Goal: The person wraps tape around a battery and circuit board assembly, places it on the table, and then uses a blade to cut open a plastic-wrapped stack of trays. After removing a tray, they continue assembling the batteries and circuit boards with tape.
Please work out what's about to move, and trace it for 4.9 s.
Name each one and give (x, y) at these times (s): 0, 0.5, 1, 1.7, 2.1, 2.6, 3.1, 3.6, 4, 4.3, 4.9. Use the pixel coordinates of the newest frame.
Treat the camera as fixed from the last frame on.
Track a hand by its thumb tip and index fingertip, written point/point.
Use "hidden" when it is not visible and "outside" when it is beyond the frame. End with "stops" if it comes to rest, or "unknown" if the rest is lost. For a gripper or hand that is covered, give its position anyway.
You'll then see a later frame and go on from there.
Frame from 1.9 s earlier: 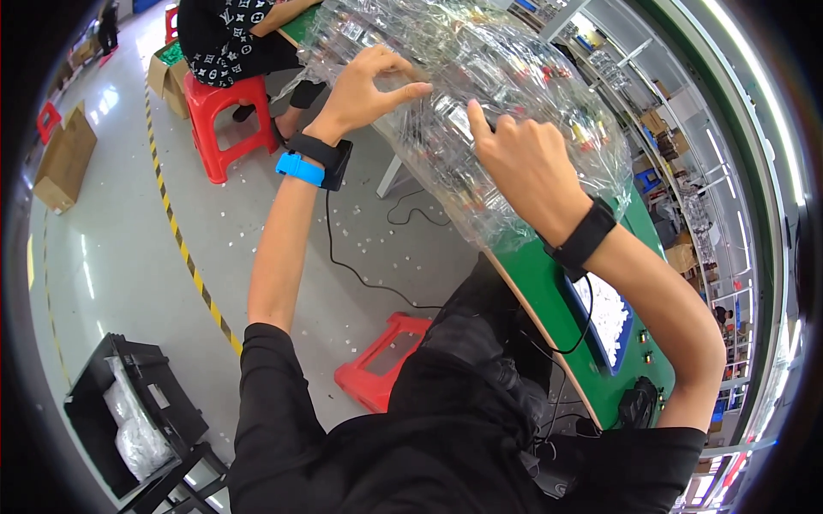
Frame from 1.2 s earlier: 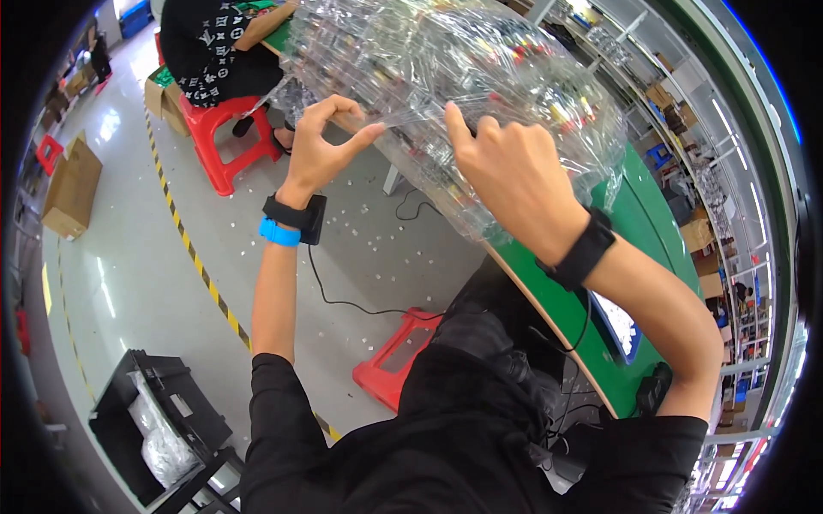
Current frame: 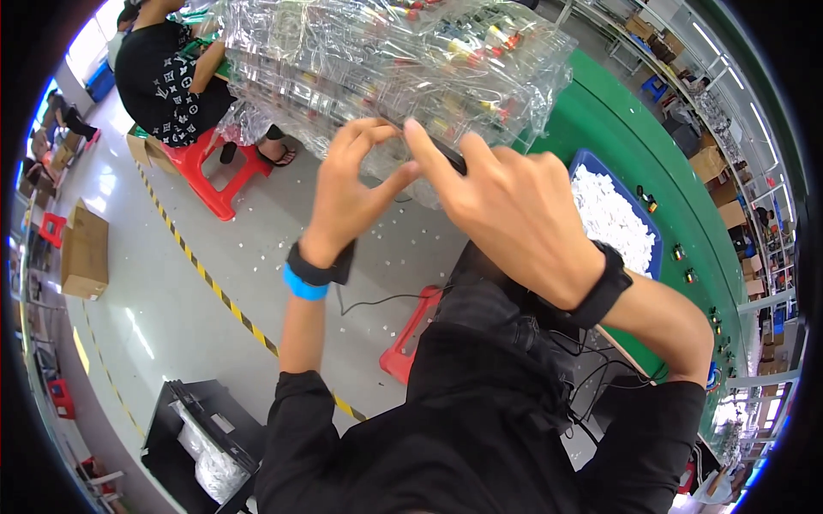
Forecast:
black-handled blade: (444, 152) (451, 151) (493, 151) (527, 166) (574, 195) (649, 295) (682, 303) (688, 315) (712, 330) (711, 377) hidden
clear plastic wrap: (399, 71) (393, 80) (396, 86) (401, 88) (404, 83) (425, 65) stops
left hand: (404, 165)/(392, 142) (415, 159)/(411, 155) (424, 164)/(426, 159) (458, 177)/(459, 170) (493, 221)/(491, 217) (550, 245)/(555, 233) (661, 242)/(663, 239) (660, 247)/(661, 245) (651, 238)/(648, 236) (605, 199)/(600, 197) (646, 184)/(642, 184)
right hand: (474, 186)/(421, 127) (481, 188)/(439, 131) (507, 185)/(469, 124) (547, 214)/(508, 151) (581, 225)/(560, 167) (658, 308)/(648, 328) (685, 313)/(674, 306) (693, 320)/(686, 307) (708, 337)/(711, 327) (710, 380)/(709, 379) (732, 386)/(736, 386)

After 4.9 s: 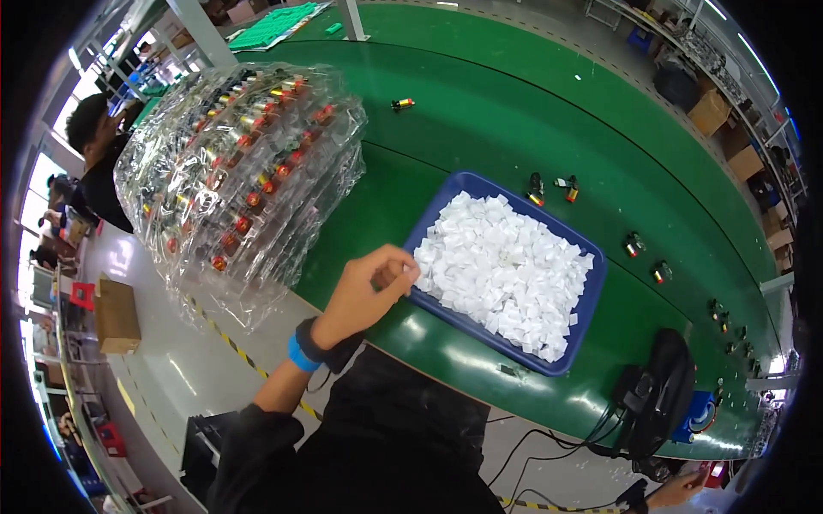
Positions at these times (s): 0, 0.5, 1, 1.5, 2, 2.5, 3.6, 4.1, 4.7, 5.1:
clear plastic wrap: (238, 180) (238, 180) (232, 178) (146, 80) (276, 1) (283, 24) (282, 36) (303, 14) stops
left hand: (413, 272)/(411, 271) (121, 311)/(145, 329) (103, 258)/(115, 260) unknown
right hand: (697, 467)/(705, 464) (521, 376)/(522, 357) (216, 342)/(189, 323) (94, 174)/(65, 119) outside outside (286, 24)/(314, 24) (544, 248)/(562, 196) (589, 321)/(600, 309) (595, 306)/(603, 295)

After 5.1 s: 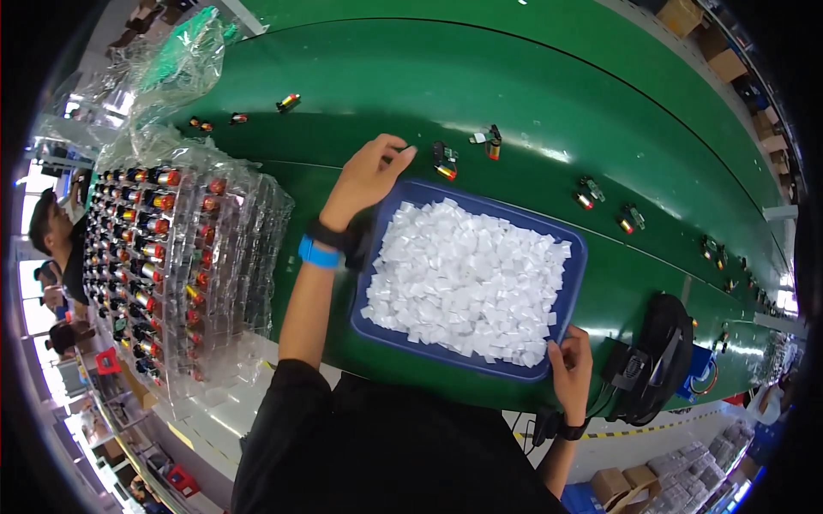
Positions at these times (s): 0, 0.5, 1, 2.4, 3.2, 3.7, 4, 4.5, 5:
battery and circuit board assembly: (445, 161) (470, 223) (470, 296) (449, 294) (454, 309) (464, 322) (458, 319) (448, 319) (442, 322)
left hand: (409, 155)/(404, 154) (459, 223)/(460, 206) (452, 313)/(460, 304) (446, 303)/(442, 283) (457, 310)/(453, 301) (442, 326)/(453, 312) (441, 320)/(454, 305) (437, 317)/(455, 309) (441, 338)/(449, 317)
right hand: (555, 347)/(566, 330) (557, 341)/(567, 318) (475, 313)/(483, 305) (458, 311)/(467, 305) (468, 320)/(469, 299) (468, 331)/(475, 314) (460, 335)/(467, 317) (455, 344)/(457, 332) (460, 333)/(463, 326)

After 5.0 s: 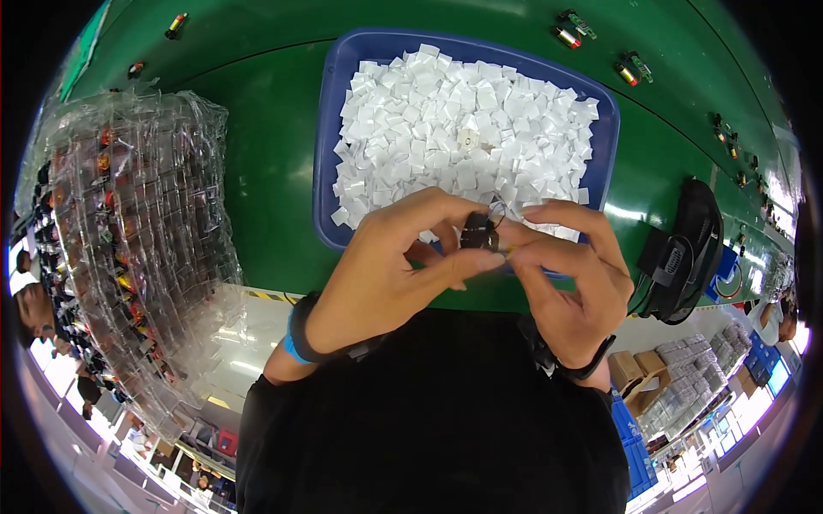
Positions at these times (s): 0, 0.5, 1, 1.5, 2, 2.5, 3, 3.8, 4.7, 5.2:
battery and circuit board assembly: (481, 234) (478, 207) (506, 241) (419, 124) (347, 38) outside stops
battery and circuit board assembly: outside outside outside outside outside outside (544, 174) (509, 195) (530, 227) (531, 265)
left hand: (484, 263)/(491, 223) (478, 224)/(480, 171) (500, 252)/(524, 207) (464, 148)/(451, 121) outside outside (507, 196)/(499, 167) (496, 222)/(498, 205) (494, 248)/(500, 212) (496, 298)/(510, 232)
right hand: (515, 248)/(527, 242) (513, 263)/(540, 230) (525, 250)/(529, 237) (478, 301)/(479, 269) (442, 309)/(441, 294) (578, 205)/(581, 176) (542, 212)/(529, 209) (527, 231)/(541, 217) (530, 245)/(534, 207) (531, 289)/(536, 256)

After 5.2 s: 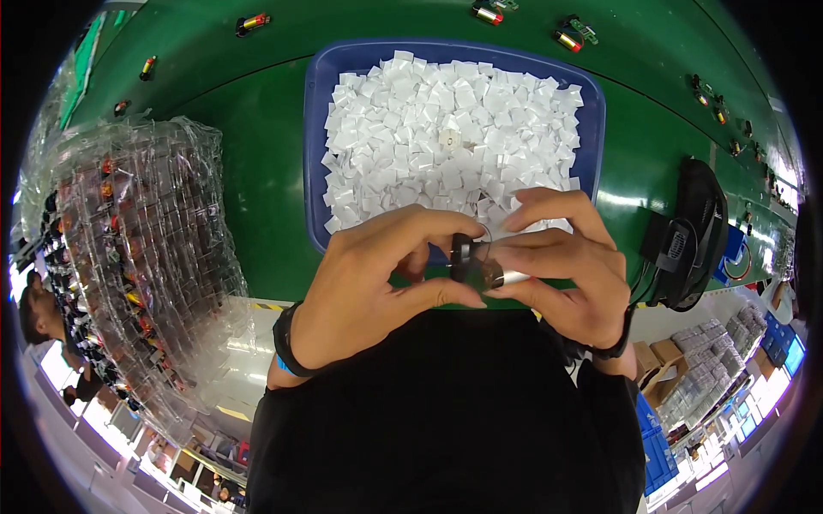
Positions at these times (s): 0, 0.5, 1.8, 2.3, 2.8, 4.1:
battery and circuit board assembly: (482, 262) (463, 247) (500, 237) (505, 190) (516, 203) outside
battery and circuit board assembly: (491, 9) (491, 9) (491, 9) (491, 9) (491, 9) (553, 147)
left hand: (462, 298)/(468, 231) (454, 255)/(469, 206) (470, 254)/(487, 208) (476, 210)/(486, 175) (481, 218)/(486, 214) (537, 153)/(541, 126)
right hand: (495, 286)/(492, 253) (489, 281)/(494, 272) (492, 252)/(497, 229) (511, 233)/(521, 210) (498, 239)/(510, 222) (570, 190)/(580, 168)

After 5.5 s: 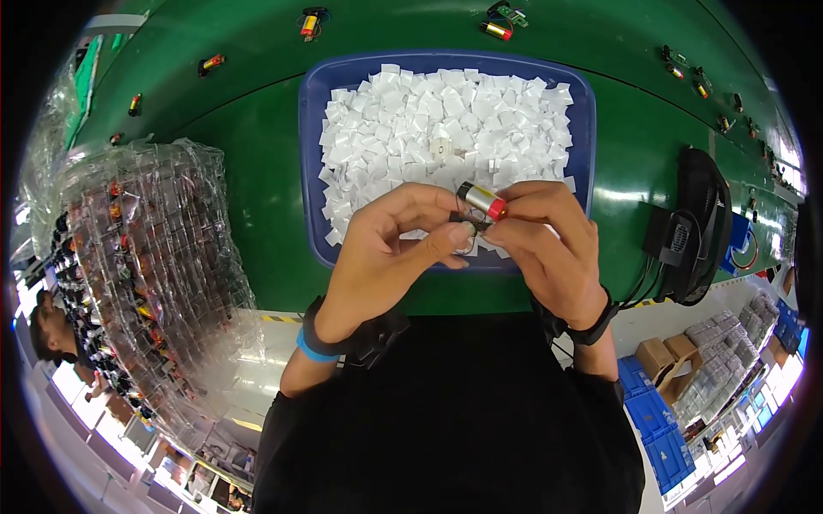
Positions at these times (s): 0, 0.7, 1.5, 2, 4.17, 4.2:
battery and circuit board assembly: (477, 209) (474, 199) (488, 243) (452, 240) (506, 230) (507, 236)
left hand: (464, 232)/(462, 205) (448, 215)/(446, 190) (454, 244)/(465, 227) (448, 248)/(464, 212) (497, 247)/(493, 213) (498, 250)/(494, 217)
right hand: (495, 232)/(497, 221) (510, 228)/(520, 219) (493, 255)/(502, 224) (493, 266)/(484, 252) (540, 215)/(549, 193) (537, 219)/(547, 200)

